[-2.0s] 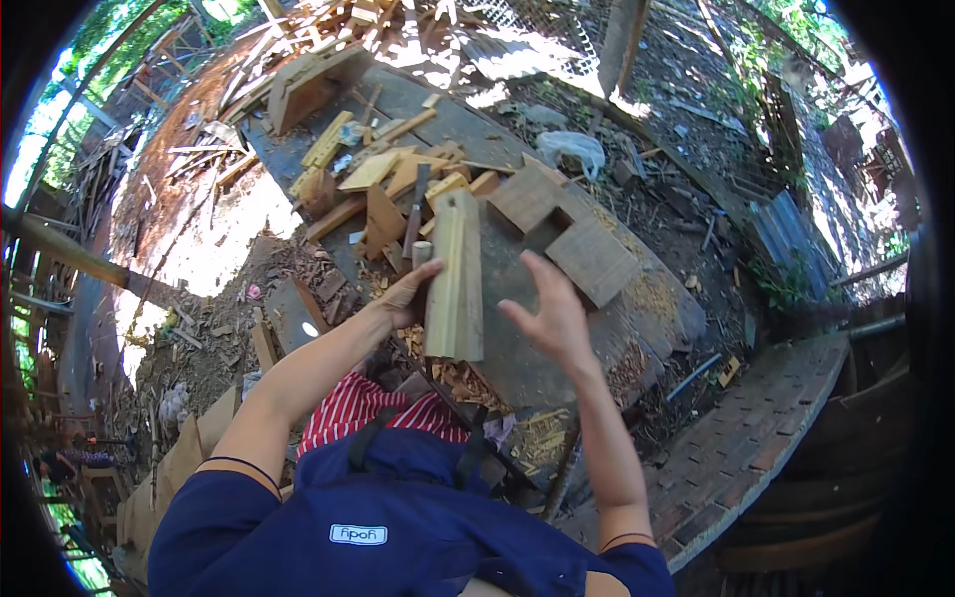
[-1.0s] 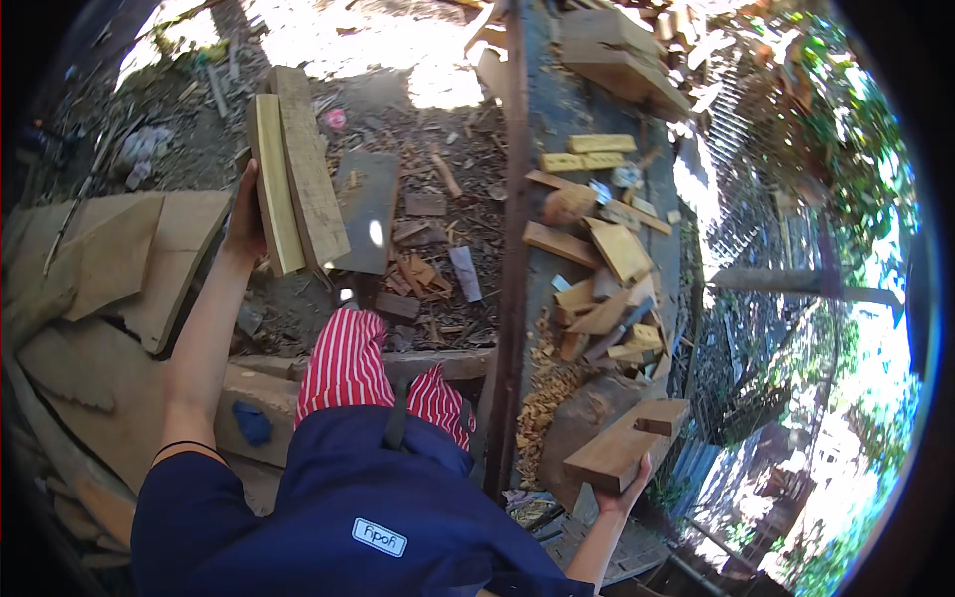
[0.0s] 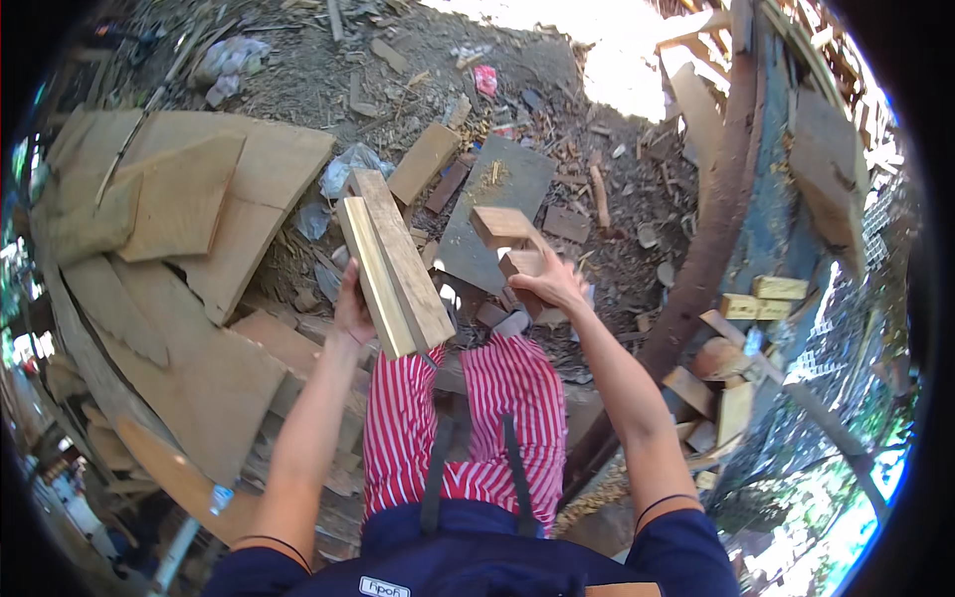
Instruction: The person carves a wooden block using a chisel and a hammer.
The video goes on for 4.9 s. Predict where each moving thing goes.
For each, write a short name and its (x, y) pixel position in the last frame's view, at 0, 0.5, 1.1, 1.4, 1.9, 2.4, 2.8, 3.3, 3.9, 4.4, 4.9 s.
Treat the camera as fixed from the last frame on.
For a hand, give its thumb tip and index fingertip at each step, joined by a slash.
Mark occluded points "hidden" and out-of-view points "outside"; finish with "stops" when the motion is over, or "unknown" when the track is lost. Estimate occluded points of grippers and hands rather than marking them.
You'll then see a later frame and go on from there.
wood-handled chisel: hidden (416, 226) (441, 186) (468, 214) (471, 220) (439, 210) (422, 206) (397, 212) (385, 192) (370, 173) (340, 229)
yellowish wooden mallet stick: (373, 278) (438, 246) (466, 204) (490, 230) (502, 223) (509, 230) (509, 230) (509, 230) (509, 230) (509, 230) (539, 226)
wooden block with mortise slot: (404, 257) (461, 248) (478, 204) (500, 230) (493, 219) (496, 224) (496, 224) (496, 224) (496, 224) (496, 224) (518, 220)
notched brown wooden board: (525, 261) (502, 209) (505, 210) (467, 194) (467, 194) (467, 194) (478, 192) (471, 207) (471, 214) (493, 270) (493, 270)
thick tan wooden plank: (422, 163) (422, 163) (422, 163) (422, 163) (422, 163) (422, 163) (422, 163) (422, 163) (424, 159) (432, 159) (436, 201)
left hand: (350, 256)/(396, 247) (432, 236)/(438, 241) (448, 201)/(457, 192) (487, 220)/(488, 210) (492, 206)/(487, 205) (455, 188)/(446, 186) (441, 185)/(433, 189) (398, 187)/(396, 193) (384, 160)/(386, 168) (383, 141)/(375, 142) (348, 197)/(344, 182)
right hand: (510, 281)/(540, 247) (506, 247)/(503, 206) (491, 236)/(497, 197) (511, 217)/(521, 196) (501, 222)/(528, 192) (520, 210)/(535, 193) (533, 213)/(546, 194) (537, 227)/(538, 217) (536, 232)/(541, 219) (531, 226)/(549, 211) (526, 240)/(552, 206)

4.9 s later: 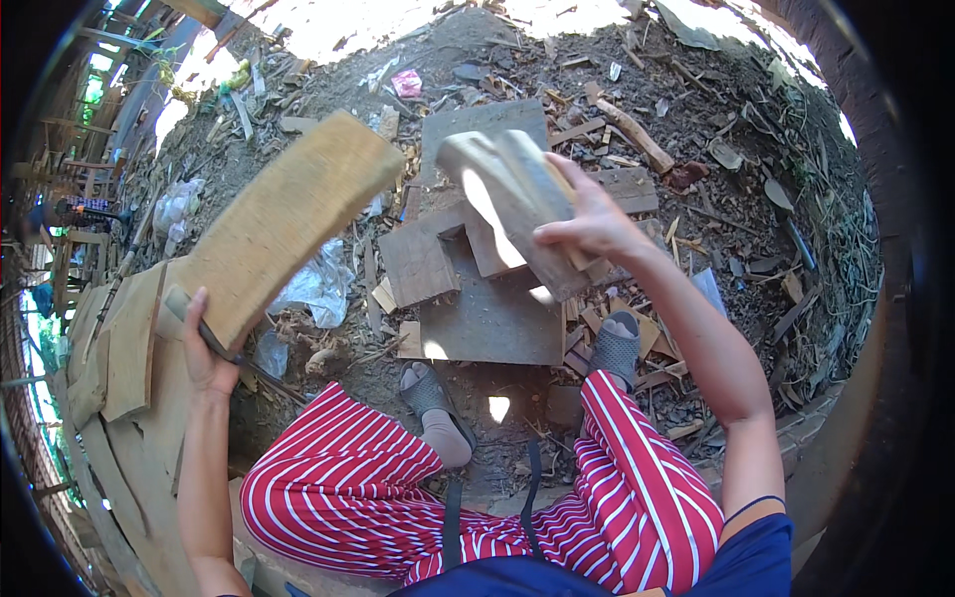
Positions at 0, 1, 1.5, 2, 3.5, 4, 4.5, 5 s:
wood-handled chisel: (224, 348) (373, 291) (471, 198) (444, 238) (375, 343) (259, 259) (311, 250) (290, 248)
yellowish wooden mallet stick: (546, 194) (484, 194) (534, 254) (636, 188) (592, 228) (648, 277) (663, 190) (665, 159)
wooden block with mortise slot: (510, 212) (460, 207) (481, 244) (487, 204) (483, 260) stops
thick tan wooden plank: (291, 224) (489, 286) stops
left hand: (198, 290)/(215, 278) (408, 263)/(402, 255) (512, 214)/(456, 178) (439, 242)/(465, 176) (377, 292)/(385, 305) (285, 224)/(269, 204) (347, 257)/(341, 220) (318, 262)/(307, 224)
right hand: (544, 239)/(551, 157) (528, 257)/(489, 183) (531, 268)/(539, 231) (629, 200)/(639, 172) (596, 226)/(585, 232) (640, 286)/(654, 270) (653, 226)/(671, 181) (653, 186)/(664, 157)

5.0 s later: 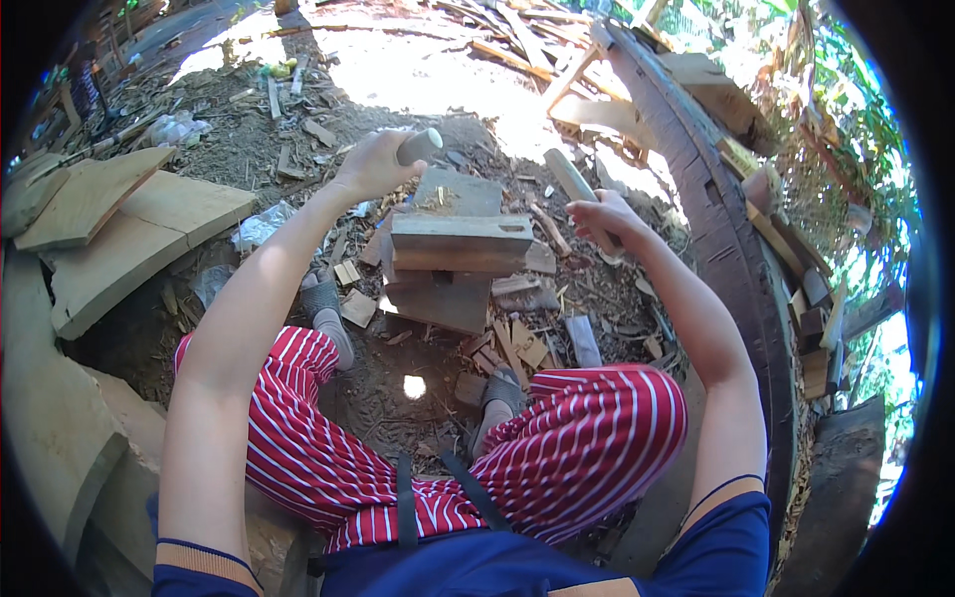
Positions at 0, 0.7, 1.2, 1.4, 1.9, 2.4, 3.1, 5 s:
wood-handled chisel: (407, 151) (401, 240) (426, 177) (444, 144) (477, 162) (467, 168) (445, 190) (402, 306)
yellowish wooden mallet stick: (579, 194) (526, 229) (541, 230) (549, 227) (564, 242) (558, 239) (571, 235) (482, 242)
wooden block with mortise slot: (461, 239) (467, 239) (451, 233) (451, 233) (451, 233) (451, 233) (451, 233) (449, 277)
thick tan wooden plank: (460, 261) (460, 261) (460, 261) (460, 261) (460, 261) (460, 261) (460, 261) (424, 284)
left hand: (423, 162)/(421, 147) (432, 259)/(434, 225) (449, 194)/(438, 181) (487, 106)/(470, 117) (482, 100)/(476, 116) (473, 123)/(460, 134) (459, 172)/(423, 170) (426, 308)/(395, 320)
right hand: (571, 208)/(577, 206) (521, 239)/(525, 240) (535, 244)/(540, 233) (542, 242)/(548, 228) (553, 255)/(562, 245) (546, 252)/(557, 241) (558, 248)/(568, 238) (473, 240)/(479, 243)

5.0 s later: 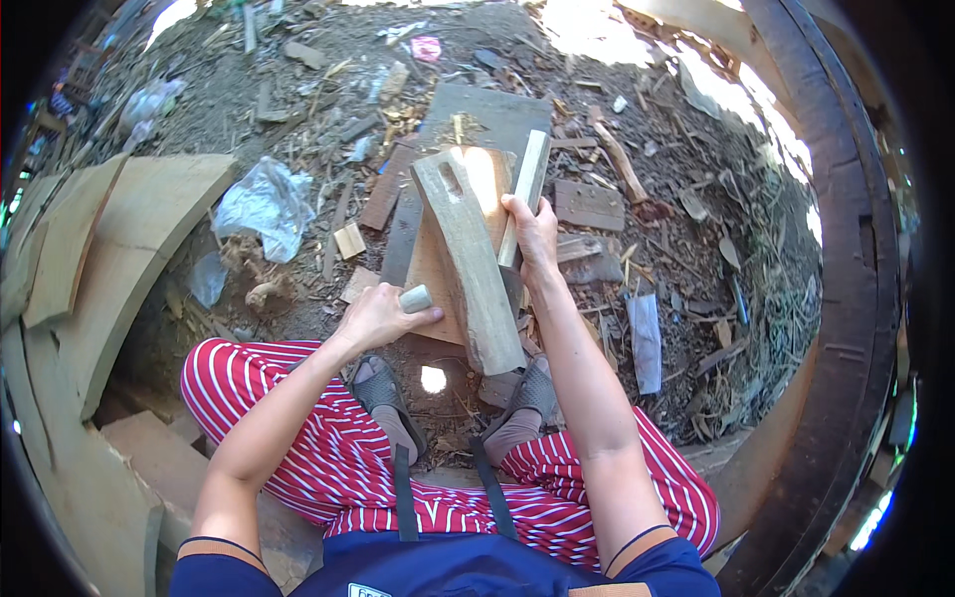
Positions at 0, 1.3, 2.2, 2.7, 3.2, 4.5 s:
wood-handled chisel: (409, 301) (390, 160) (478, 194) (517, 261) (514, 263) (343, 184)
yellowish wooden mallet stick: (524, 199) (506, 262) (557, 246) (742, 418) (612, 340) (481, 283)
wooden block with mortise slot: (470, 261) (448, 275) (448, 275) (448, 275) (448, 275) (453, 246)
thick tan wooden plank: (439, 266) (416, 283) stops
left hand: (437, 310)/(403, 313) (351, 71)/(368, 98) (540, 160)/(516, 185) (591, 256)/(545, 261) (571, 250)/(533, 257) (370, 116)/(374, 158)
right hand: (509, 200)/(520, 195) (479, 291)/(518, 260) (533, 260)/(560, 240) (611, 404)/(684, 357) (539, 390)/(606, 359) (462, 335)/(509, 308)

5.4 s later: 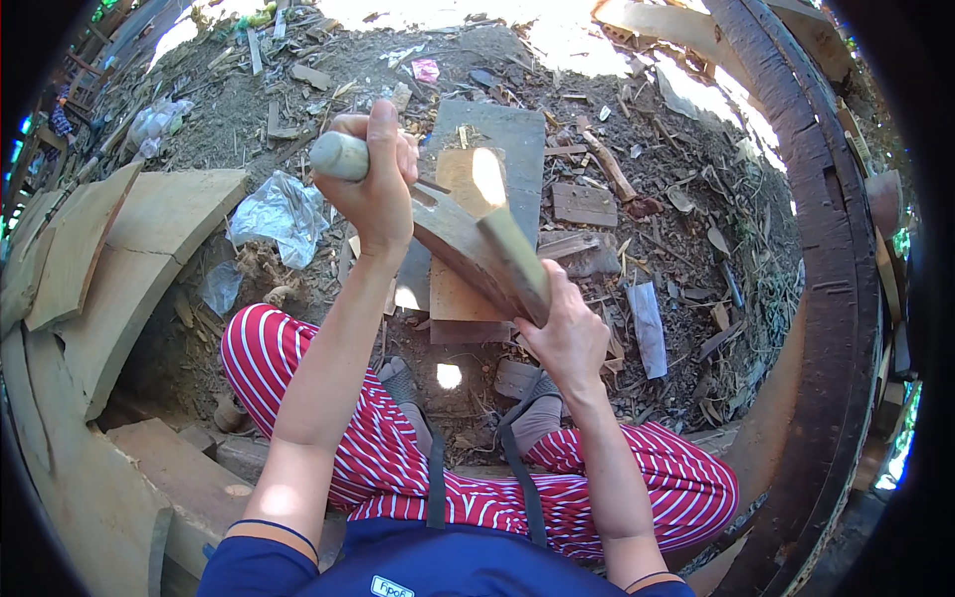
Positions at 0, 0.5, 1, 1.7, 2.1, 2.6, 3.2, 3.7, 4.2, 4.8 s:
wood-handled chisel: (366, 163) (406, 175) (418, 175) (419, 198) (496, 260) (487, 253) (499, 267) (485, 268) (387, 134) (354, 154)
yellowish wooden mallet stick: (516, 266) (505, 292) (486, 298) (500, 298) (683, 337) (555, 343) (645, 415) (564, 336) (465, 284) (462, 275)
wooden block with mortise slot: (463, 246) (474, 257) (471, 239) (472, 263) (448, 234) (448, 234) (448, 234) (448, 234) (477, 228) (469, 216)
left hand: (381, 106)/(378, 144) (430, 121)/(423, 153) (456, 129)/(447, 159) (457, 154)/(448, 180) (540, 237)/(513, 255) (549, 268)/(520, 279) (545, 287)/(520, 285) (528, 264)/(501, 269) (358, 65)/(365, 104) (292, 97)/(330, 108)
right hand: (522, 321)/(551, 268) (511, 346)/(544, 304) (486, 355)/(520, 311) (493, 354)/(527, 314) (558, 361)/(627, 322) (529, 398)/(577, 364) (540, 385)/(574, 363) (519, 376)/(543, 369) (475, 337)/(509, 284) (482, 330)/(505, 259)

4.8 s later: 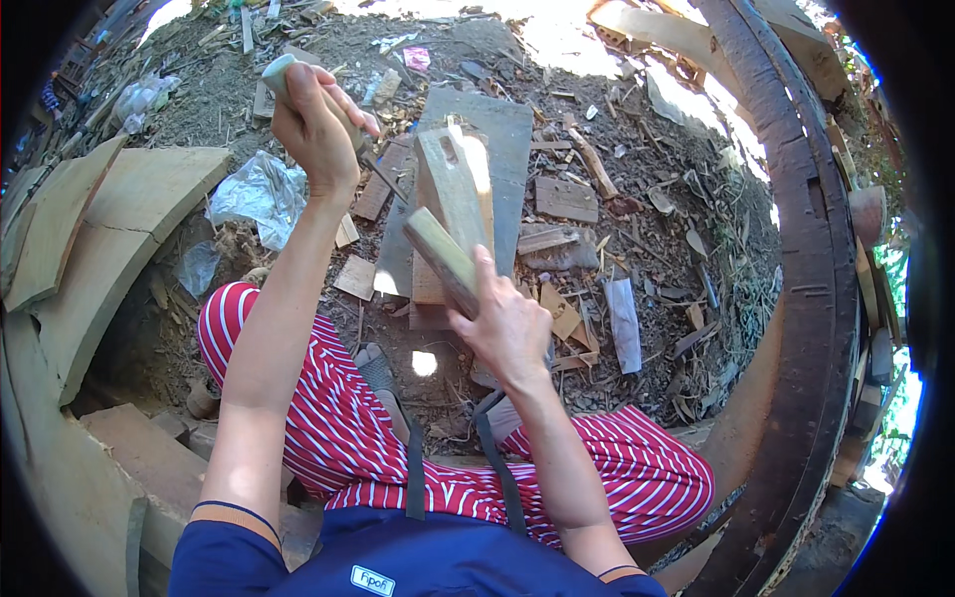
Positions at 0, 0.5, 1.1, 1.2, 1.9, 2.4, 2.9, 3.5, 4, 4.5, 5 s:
wood-handled chisel: (346, 131) (362, 96) (344, 133) (345, 137) (352, 122) (349, 133) (362, 137) (316, 127) (317, 129) (416, 94) (409, 104)
yellowish wooden mallet stick: (443, 261) (539, 244) (557, 222) (557, 223) (554, 224) outside (288, 77) (557, 234) (530, 298) (550, 312) (572, 272)
wooden block with mortise slot: (455, 201) (457, 225) (468, 216) (467, 215) (468, 212) (423, 193) (423, 193) (476, 209) (478, 222) stops
left hand: (290, 69)/(326, 84) (317, 34)/(360, 60) (295, 76)/(319, 104) (301, 85)/(315, 110) (350, 67)/(345, 93) (329, 85)/(330, 106) (336, 94)/(332, 107) (279, 82)/(287, 107) (286, 65)/(287, 98) (423, 16)/(414, 50) (407, 40)/(403, 68)
right hand: (461, 318)/(487, 248) (545, 300)/(568, 251) (566, 277)/(586, 227) (565, 278)/(585, 228) (561, 276)/(583, 226) (341, 48)/outside (306, 95)/(330, 59) (551, 290)/(580, 251) (517, 325)/(523, 314) (534, 329)/(540, 320) (548, 282)/(564, 274)

